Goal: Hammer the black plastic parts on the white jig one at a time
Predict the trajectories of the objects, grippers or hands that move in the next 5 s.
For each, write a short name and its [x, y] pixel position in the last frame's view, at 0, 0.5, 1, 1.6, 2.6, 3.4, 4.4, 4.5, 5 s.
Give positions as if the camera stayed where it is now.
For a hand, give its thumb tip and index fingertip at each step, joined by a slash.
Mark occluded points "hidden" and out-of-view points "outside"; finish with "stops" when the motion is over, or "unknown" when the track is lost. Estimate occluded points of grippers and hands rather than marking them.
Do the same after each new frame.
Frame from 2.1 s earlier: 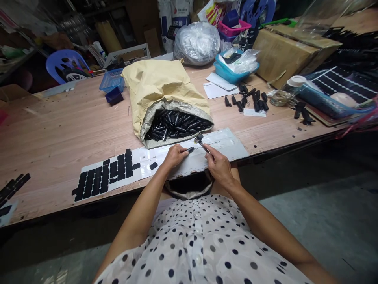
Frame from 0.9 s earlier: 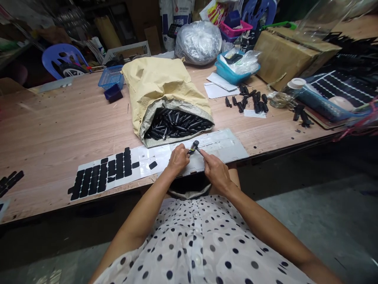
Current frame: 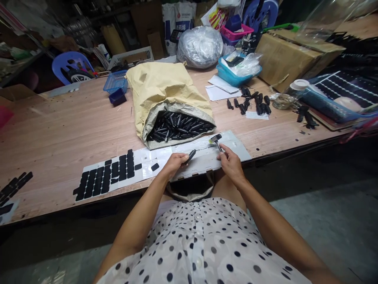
small hammer: [219, 147] [217, 146] [217, 146] [219, 145] [211, 153] [199, 158] [235, 137] stops
black plastic part: [191, 155] [190, 155] [189, 157] [197, 166] [192, 158] [190, 156] [200, 190] [196, 187] hidden
left hand: [193, 156]/[189, 162] [191, 156]/[192, 158] [190, 160]/[187, 155] [197, 172]/[194, 169] [189, 161]/[191, 157] [193, 158]/[194, 156] [199, 191]/[201, 187] [197, 194]/[197, 186] [159, 136]/[158, 136]
right hand: [219, 152]/[216, 145] [218, 152]/[215, 145] [218, 152]/[215, 145] [219, 152]/[217, 145] [214, 161]/[209, 152] [206, 166]/[197, 157] [238, 143]/[234, 138] stops

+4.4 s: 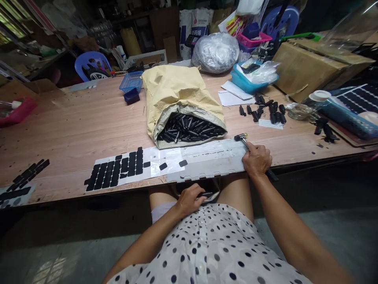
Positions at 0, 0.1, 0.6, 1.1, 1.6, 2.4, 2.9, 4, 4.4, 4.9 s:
small hammer: [245, 144] [245, 144] [243, 143] [243, 144] [244, 144] [203, 160] [209, 157] [244, 143] stops
black plastic part: hidden hidden [163, 137] [171, 143] [196, 158] [196, 157] [198, 157] [198, 158] [197, 158] [200, 164]
left hand: [203, 196]/[206, 192] [201, 198]/[202, 190] [168, 137]/[166, 136] [170, 148]/[171, 145] [192, 161]/[194, 157] [195, 161]/[197, 159] [196, 160]/[198, 157] [196, 160]/[196, 159] [196, 161]/[196, 159] [198, 168]/[199, 165]
right hand: [247, 151]/[243, 145] [247, 151]/[243, 144] [246, 151]/[242, 144] [246, 151]/[243, 144] [246, 150]/[243, 144] [210, 166]/[202, 159] [215, 166]/[206, 157] [247, 149]/[244, 143] stops

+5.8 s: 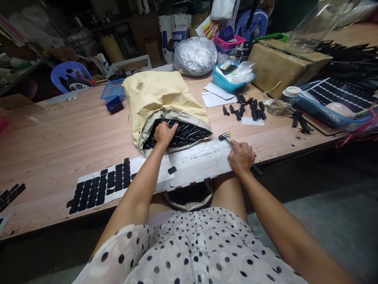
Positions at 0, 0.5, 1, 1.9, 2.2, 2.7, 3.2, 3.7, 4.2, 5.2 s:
small hammer: [229, 142] [229, 143] [234, 142] [195, 166] [197, 164] [235, 139] [234, 139] [232, 139] [231, 139] [195, 163]
black plastic part: [171, 124] [180, 149] [187, 165] [185, 163] [187, 163] [188, 163] hidden hidden hidden hidden
black plastic part: hidden hidden hidden hidden hidden hidden hidden [152, 143] [155, 150] [187, 161]
left hand: [175, 127]/[170, 128] [182, 151]/[180, 150] [187, 167]/[188, 164] [187, 166]/[190, 162] [187, 166]/[190, 162] [187, 166]/[189, 162] [200, 196]/[201, 187] [153, 145]/[153, 145] [160, 153]/[159, 152] [189, 164]/[189, 161]
right hand: [233, 148]/[230, 142] [233, 148]/[229, 142] [234, 148]/[230, 141] [203, 171]/[194, 166] [205, 171]/[196, 164] [238, 144]/[234, 139] [236, 145]/[233, 140] [234, 145]/[232, 140] [234, 143]/[232, 139] [201, 168]/[193, 162]

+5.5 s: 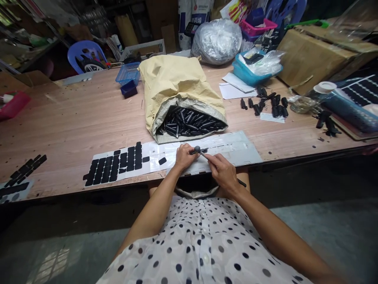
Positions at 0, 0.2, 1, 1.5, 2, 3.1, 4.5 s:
small hammer: [203, 155] [208, 149] [247, 135] [246, 136] [244, 136] [213, 151] [246, 135]
black plastic part: hidden hidden hidden hidden [171, 126] [199, 153] [199, 149]
left hand: [198, 154]/[198, 152] [198, 154]/[199, 152] [198, 156]/[198, 153] [205, 182]/[207, 173] [176, 129]/[174, 132] [199, 155]/[200, 152] [198, 150]/[199, 152]
right hand: [211, 160]/[202, 154] [215, 158]/[206, 151] [249, 142]/[247, 137] [249, 142]/[246, 137] [247, 142]/[244, 136] [219, 157]/[212, 150] [248, 141]/[245, 136]

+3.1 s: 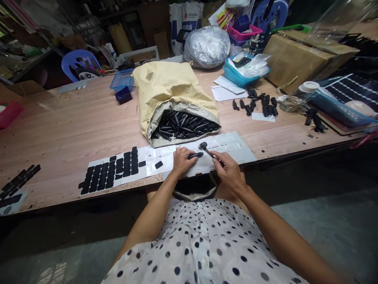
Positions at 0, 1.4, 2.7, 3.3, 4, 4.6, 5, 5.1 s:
small hammer: [209, 152] [240, 135] [239, 136] [238, 135] [242, 134] [204, 151] [205, 152] [208, 152]
black plastic part: hidden hidden hidden [168, 136] [196, 153] stops
left hand: [195, 157]/[196, 154] [194, 152]/[195, 154] [166, 136]/[167, 137] [166, 140]/[168, 138] [197, 156]/[197, 153] stops
right hand: [214, 159]/[207, 152] [242, 141]/[239, 136] [241, 142]/[238, 137] [241, 141]/[238, 136] [243, 140]/[240, 134] [211, 159]/[202, 151] [213, 159]/[205, 151] [216, 157]/[208, 149]

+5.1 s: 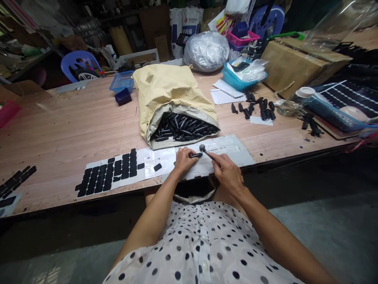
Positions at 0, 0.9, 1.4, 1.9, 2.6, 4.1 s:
small hammer: [207, 154] [239, 138] [238, 137] [239, 138] [208, 155] [241, 139]
left hand: [196, 158]/[196, 156] [200, 183]/[205, 177] [182, 135]/[189, 134] [195, 159]/[197, 156] stops
right hand: [215, 159]/[207, 151] [242, 144]/[239, 138] [240, 144]/[237, 138] [241, 143]/[237, 137] [214, 160]/[207, 153] [243, 143]/[238, 138]

